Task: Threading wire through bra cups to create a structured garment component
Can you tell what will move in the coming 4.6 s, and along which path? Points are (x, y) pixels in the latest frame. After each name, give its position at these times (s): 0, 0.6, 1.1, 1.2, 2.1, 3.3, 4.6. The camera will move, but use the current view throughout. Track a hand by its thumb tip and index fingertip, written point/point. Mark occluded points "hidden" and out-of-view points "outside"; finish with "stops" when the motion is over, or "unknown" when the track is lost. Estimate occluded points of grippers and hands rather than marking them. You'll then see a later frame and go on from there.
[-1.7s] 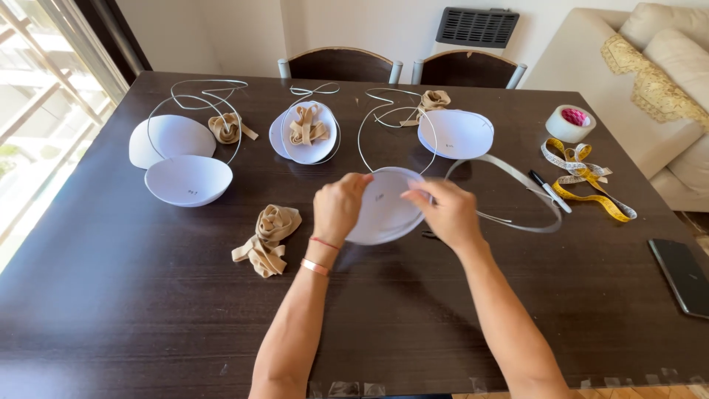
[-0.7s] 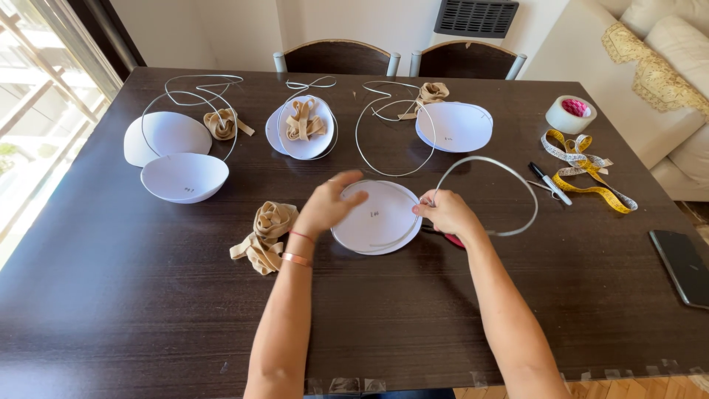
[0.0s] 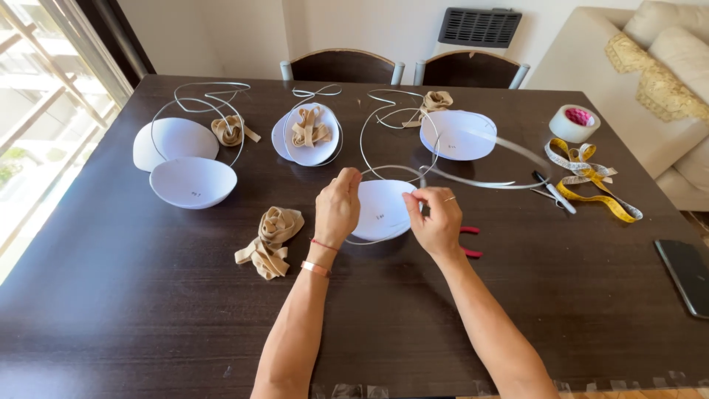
white foam bra cup: (382, 211) (382, 211) (382, 211) (382, 211) (382, 211) (382, 211) (387, 259)
double-loop silver wire frame: (427, 172) (442, 172) (453, 203) (453, 204) (441, 161) (445, 190) (413, 233)
left hand: (358, 177)/(359, 179) (379, 181)/(379, 181) (407, 200)/(406, 198) (408, 198)/(406, 197) (365, 166)/(371, 168) (364, 194)/(326, 181) (387, 227)/(384, 219)
right hand: (403, 194)/(413, 196) (439, 206)/(440, 200) (439, 170)/(413, 194) (439, 170)/(416, 194) (520, 186)/(466, 178) (441, 188)/(435, 187) (405, 242)/(404, 240)

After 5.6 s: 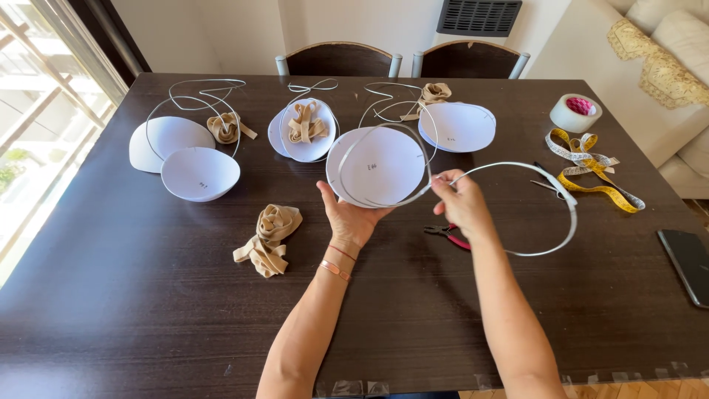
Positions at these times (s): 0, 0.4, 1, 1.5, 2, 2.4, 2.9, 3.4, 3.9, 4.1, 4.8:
white foam bra cup: (376, 167) (388, 185) (393, 190) (393, 189) (390, 189) stops
double-loop silver wire frame: (440, 182) (445, 187) (450, 190) (448, 189) (445, 189) (445, 190) (445, 187) (444, 187) (443, 189) (443, 188) (432, 206)
left hand: (315, 179)/(353, 164) (334, 176)/(368, 176) (338, 176)/(373, 180) (338, 176)/(377, 179) (339, 178)/(371, 179) (337, 178)/(370, 180) (335, 177)/(371, 178) (324, 176)/(370, 176) (334, 176)/(368, 178) (347, 174)/(371, 179) (364, 183)/(357, 171)
right hand: (432, 180)/(434, 180) (439, 191)/(441, 185) (443, 194)/(441, 191) (442, 193)/(440, 189) (441, 194)/(437, 190) (441, 197)/(437, 191) (441, 195)/(437, 191) (439, 197)/(436, 194) (438, 197)/(436, 194) (439, 198)/(436, 195) (426, 199)/(442, 203)

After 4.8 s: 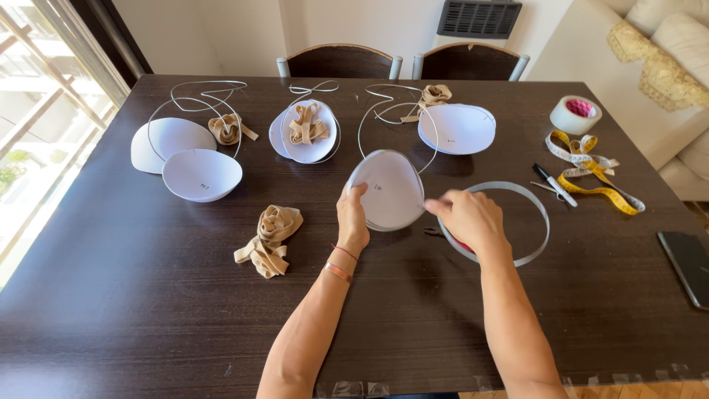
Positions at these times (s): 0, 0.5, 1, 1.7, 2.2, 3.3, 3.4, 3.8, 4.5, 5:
white foam bra cup: (385, 191) (400, 206) (406, 207) (408, 204) (408, 208) (379, 190) (381, 194) (381, 196) (364, 183) (364, 183)
double-loop silver wire frame: (433, 208) (446, 230) (453, 241) (459, 229) (457, 240) (433, 196) (433, 199) (436, 202) (455, 223) (472, 247)
left hand: (365, 185)/(358, 173) (382, 189)/(386, 177) (381, 198)/(387, 187) (383, 198)/(389, 189) (383, 193)/(390, 182) (340, 176)/(358, 174) (342, 174)/(353, 174) (345, 189)/(335, 187) (377, 176)/(386, 181) (394, 192)/(381, 200)
right hand: (427, 201)/(443, 205) (383, 171)/(390, 159) (381, 168)/(396, 157) (371, 171)/(380, 165) (373, 174)/(383, 161) (423, 194)/(428, 202) (424, 199)/(428, 207) (435, 200)/(437, 213) (392, 174)/(396, 156) (392, 169)/(400, 166)

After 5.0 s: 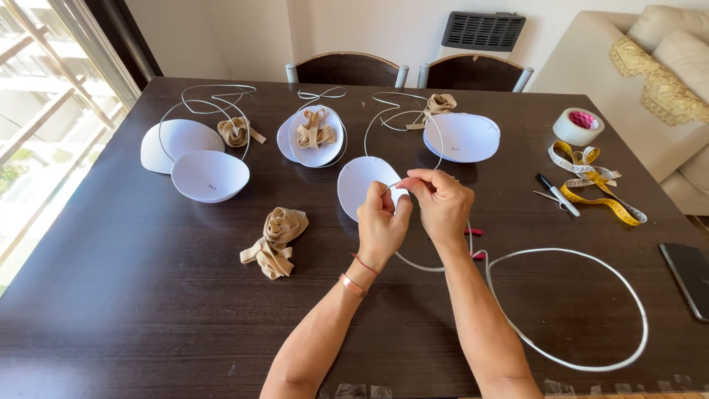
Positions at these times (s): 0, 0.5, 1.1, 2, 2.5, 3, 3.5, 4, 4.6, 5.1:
double-loop silver wire frame: (479, 255) (477, 248) (442, 196) (448, 189) (442, 201) (431, 204) (431, 205) (430, 203) (426, 203) (425, 204)
left hand: (402, 199)/(389, 206) (392, 188)/(388, 203) (332, 175)/(346, 193) (323, 164)/(312, 163) (358, 194)/(350, 190) (352, 195)/(348, 197) (351, 196)/(347, 197) (335, 190)/(357, 186) (327, 189)/(361, 184) (325, 191)/(358, 185)
right hand: (401, 176)/(409, 174) (395, 178)/(405, 167) (436, 194)/(437, 198) (446, 184)/(442, 192) (439, 202)/(438, 203) (425, 202)/(424, 203) (424, 204)/(422, 205) (423, 205)/(423, 205) (418, 205)/(418, 204) (417, 206)/(418, 205)

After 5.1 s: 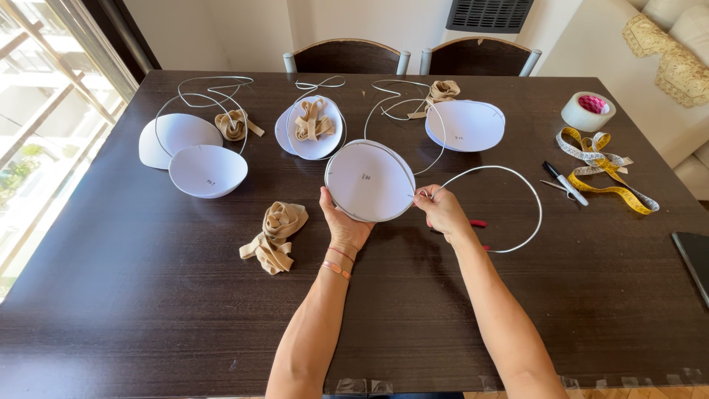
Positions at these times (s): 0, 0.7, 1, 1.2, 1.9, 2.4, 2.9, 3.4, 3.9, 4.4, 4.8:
white foam bra cup: (370, 181) (370, 180) (368, 180) (367, 180) (367, 180) (370, 180) (376, 185) (390, 209) stops
double-loop silver wire frame: (424, 195) (423, 195) (423, 195) (423, 194) (423, 193) (426, 193) (431, 191) (441, 195) (439, 148) (429, 112) (444, 141)
left hand: (321, 185)/(354, 178) (314, 188)/(354, 176) (313, 187)/(350, 174) (312, 186)/(351, 175) (313, 186)/(349, 175) (315, 184)/(353, 176) (318, 180)/(352, 170) (359, 179)/(359, 183) (340, 155)/(355, 161) (393, 194)/(397, 193) (432, 205)/(409, 181)
right hand: (417, 197)/(417, 196) (416, 198)/(418, 196) (415, 195)/(414, 193) (414, 196)/(415, 194) (414, 195)/(414, 194) (417, 194)/(416, 191) (422, 193)/(421, 193) (437, 200)/(436, 197) (459, 156)/(470, 153) (473, 157)/(438, 158) (468, 167)/(449, 164)

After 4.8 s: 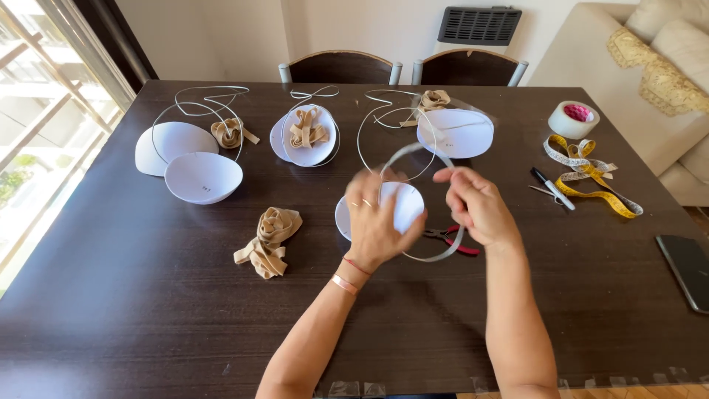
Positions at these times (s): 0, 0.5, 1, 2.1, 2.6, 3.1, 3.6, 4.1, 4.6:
double-loop silver wire frame: (434, 150) (386, 165) (385, 169) (364, 182) (368, 188) (368, 203) (408, 191) (436, 185) (485, 217)
left hand: (423, 210)/(401, 187) (406, 191)/(387, 193) (404, 194)/(387, 211) (402, 193)/(399, 187) (409, 200)/(406, 202) (342, 169)/(360, 182) (376, 177)/(393, 183) (330, 159)/(345, 158) (380, 174)/(391, 177)
right hand: (458, 174)/(440, 171) (419, 193)/(415, 191) (412, 184)/(419, 186) (427, 180)/(446, 184) (429, 175)/(446, 179) (438, 176)/(429, 172) (399, 190)/(402, 187) (432, 182)/(439, 190) (414, 180)/(438, 156)

